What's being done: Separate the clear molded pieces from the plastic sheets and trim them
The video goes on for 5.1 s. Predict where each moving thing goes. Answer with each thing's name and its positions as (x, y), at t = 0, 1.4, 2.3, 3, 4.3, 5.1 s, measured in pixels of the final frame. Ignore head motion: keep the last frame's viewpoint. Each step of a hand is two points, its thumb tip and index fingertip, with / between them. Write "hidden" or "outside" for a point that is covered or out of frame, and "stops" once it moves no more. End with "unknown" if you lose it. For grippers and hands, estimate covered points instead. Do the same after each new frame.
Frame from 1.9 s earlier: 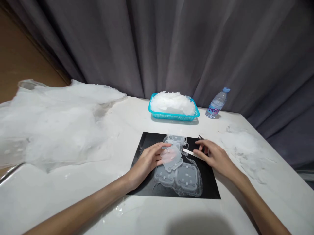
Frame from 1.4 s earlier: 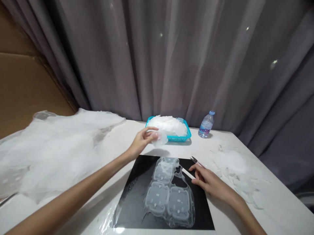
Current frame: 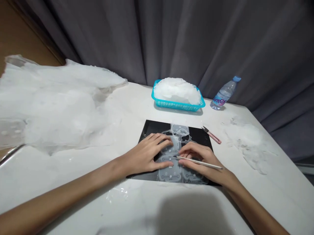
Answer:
clear molded plastic piece: (172, 144) (173, 143) (173, 143) (174, 144) (179, 133) (172, 142)
clear molded plastic sheet: (181, 155) (176, 150) (178, 153) (179, 153) (177, 148) (178, 154)
white craft knife: (199, 163) (186, 171) (198, 166) (198, 168) (210, 151) (210, 151)
left hand: (173, 166)/(174, 147) (171, 167)/(170, 151) (172, 169)/(171, 149) (171, 169)/(171, 149) (168, 138)/(158, 144) (171, 139)/(177, 140)
right hand: (181, 161)/(180, 158) (172, 161)/(167, 164) (180, 160)/(176, 161) (181, 162)/(175, 161) (192, 136)/(186, 136) (205, 140)/(201, 135)

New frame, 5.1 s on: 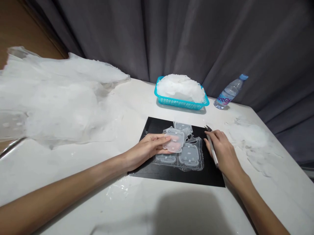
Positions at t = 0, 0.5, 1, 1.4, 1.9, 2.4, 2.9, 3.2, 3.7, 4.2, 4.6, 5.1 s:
clear molded plastic piece: (174, 140) (172, 139) (173, 148) (174, 152) (173, 160) (170, 151) (175, 157) (174, 157) (174, 144) (174, 144) (180, 141) hidden
clear molded plastic sheet: (181, 153) (181, 153) (182, 139) (183, 146) (183, 146) (183, 146) (177, 142) (183, 142) (185, 149) (185, 149) (185, 149) (180, 144)
white craft knife: (212, 150) (207, 143) (201, 135) stops
left hand: (174, 137)/(180, 138) (174, 138)/(177, 138) (183, 148)/(183, 150) (176, 146)/(173, 151) (174, 158)/(174, 161) (171, 144)/(168, 147) (175, 167)/(174, 171) (178, 147)/(174, 153) (166, 127)/(178, 138) (161, 123)/(179, 137) (171, 141)/(178, 141) (163, 150)/(173, 143)
right hand: (208, 139)/(204, 134) (188, 147)/(184, 144) (184, 144)/(184, 148) (197, 135)/(195, 139) (173, 142)/(176, 149) (182, 136)/(182, 140) (179, 139)/(178, 146) (190, 130)/(188, 129) (183, 140)/(183, 145) (184, 140)/(182, 142) (188, 134)/(186, 135) (195, 66)/(198, 74)

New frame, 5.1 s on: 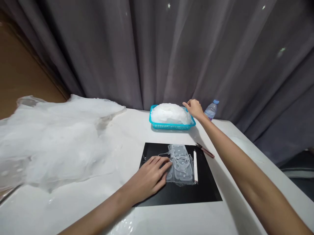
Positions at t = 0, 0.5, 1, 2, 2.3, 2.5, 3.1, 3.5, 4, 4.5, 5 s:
clear molded plastic piece: (183, 172) (180, 166) (180, 165) (181, 164) stops
clear molded plastic sheet: (179, 164) (172, 160) (173, 161) (174, 158) stops
white craft knife: (195, 166) (195, 167) (202, 168) (210, 178) (207, 186) (207, 184) (204, 187) (203, 192) (206, 187) stops
left hand: (165, 173)/(174, 165) (179, 190)/(182, 176) (175, 149)/(172, 147) (178, 188)/(186, 178) (176, 190)/(184, 176) (176, 189)/(183, 177) (177, 188)/(183, 179) (178, 190)/(183, 179) (178, 196)/(182, 178) (180, 201)/(183, 178) (180, 201)/(183, 178)
right hand: (182, 98)/(185, 104) (195, 161)/(194, 150) (200, 165)/(194, 150) (192, 173)/(188, 172) (189, 179)/(186, 179) (189, 177)/(188, 178) (188, 180)/(185, 181) (186, 178)/(184, 181) (190, 179)/(187, 180) (191, 178)/(188, 180) (189, 178)/(186, 179)

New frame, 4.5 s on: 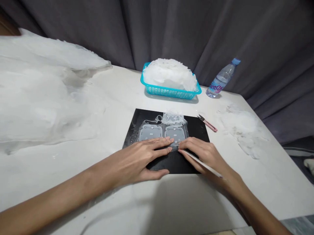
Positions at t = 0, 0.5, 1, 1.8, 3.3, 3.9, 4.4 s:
clear molded plastic piece: (175, 135) (174, 135) (174, 135) (175, 135) (167, 134) (168, 135) (169, 146)
clear molded plastic sheet: (165, 128) (165, 128) (165, 128) (165, 128) (162, 121) (164, 121) (163, 124)
white craft knife: (200, 163) (200, 162) (199, 161) (204, 162) (219, 159) (204, 156) (198, 156)
left hand: (167, 173)/(173, 150) (167, 173)/(174, 150) (167, 174)/(175, 152) (167, 173)/(175, 152) (167, 134)/(172, 135) (169, 136)/(173, 134) (178, 148)/(176, 143)
right hand: (182, 152)/(179, 154) (180, 152)/(177, 152) (180, 154)/(176, 153) (182, 151)/(179, 153) (194, 136)/(185, 136) (180, 142)/(178, 146) (180, 140)/(180, 146)

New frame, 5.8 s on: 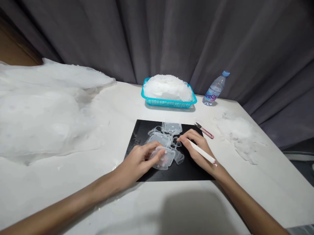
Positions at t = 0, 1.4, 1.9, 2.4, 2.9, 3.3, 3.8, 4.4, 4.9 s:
clear molded plastic piece: (163, 158) (163, 165) (163, 164) (165, 166) (164, 160) (164, 161) (165, 158) (165, 164) (164, 165)
white craft knife: (200, 151) (203, 163) (197, 163) (203, 162) (210, 160) (207, 168) (209, 169) (188, 160) (188, 160)
left hand: (165, 150)/(162, 159) (175, 162)/(163, 157) (175, 165)/(166, 156) (176, 165)/(171, 164) (173, 162)/(169, 161) (173, 162)/(167, 159) (173, 163)/(167, 160) (174, 162)/(170, 162) (171, 162)/(168, 162)
right hand: (179, 137)/(178, 145) (179, 161)/(178, 164) (178, 152)/(175, 155) (176, 157)/(178, 161) (192, 139)/(186, 138) (177, 161)/(175, 161) (178, 161)/(178, 161) (198, 140)/(187, 128) (209, 130)/(207, 132)

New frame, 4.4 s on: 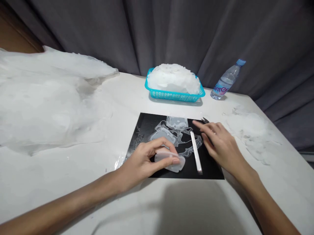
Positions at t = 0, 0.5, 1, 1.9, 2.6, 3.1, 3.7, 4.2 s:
clear molded plastic piece: (170, 161) (169, 162) (165, 155) stops
pink thread snips: (207, 122) (215, 121) (188, 149) (188, 149) (185, 149) (183, 149) (183, 149) (189, 143)
left hand: (180, 159)/(175, 158) (177, 159)/(174, 158) (172, 152)/(168, 151) (167, 153)/(170, 151) (167, 154)/(170, 152) (166, 156)/(166, 154) (167, 157)/(167, 154) (169, 155)/(167, 154)
right hand: (205, 135)/(194, 123) (218, 126)/(215, 128) (190, 147)/(176, 145) (191, 148)/(179, 146) (190, 150)/(178, 147) (189, 150)/(178, 146) (188, 149)/(177, 148) (193, 142)/(183, 144)

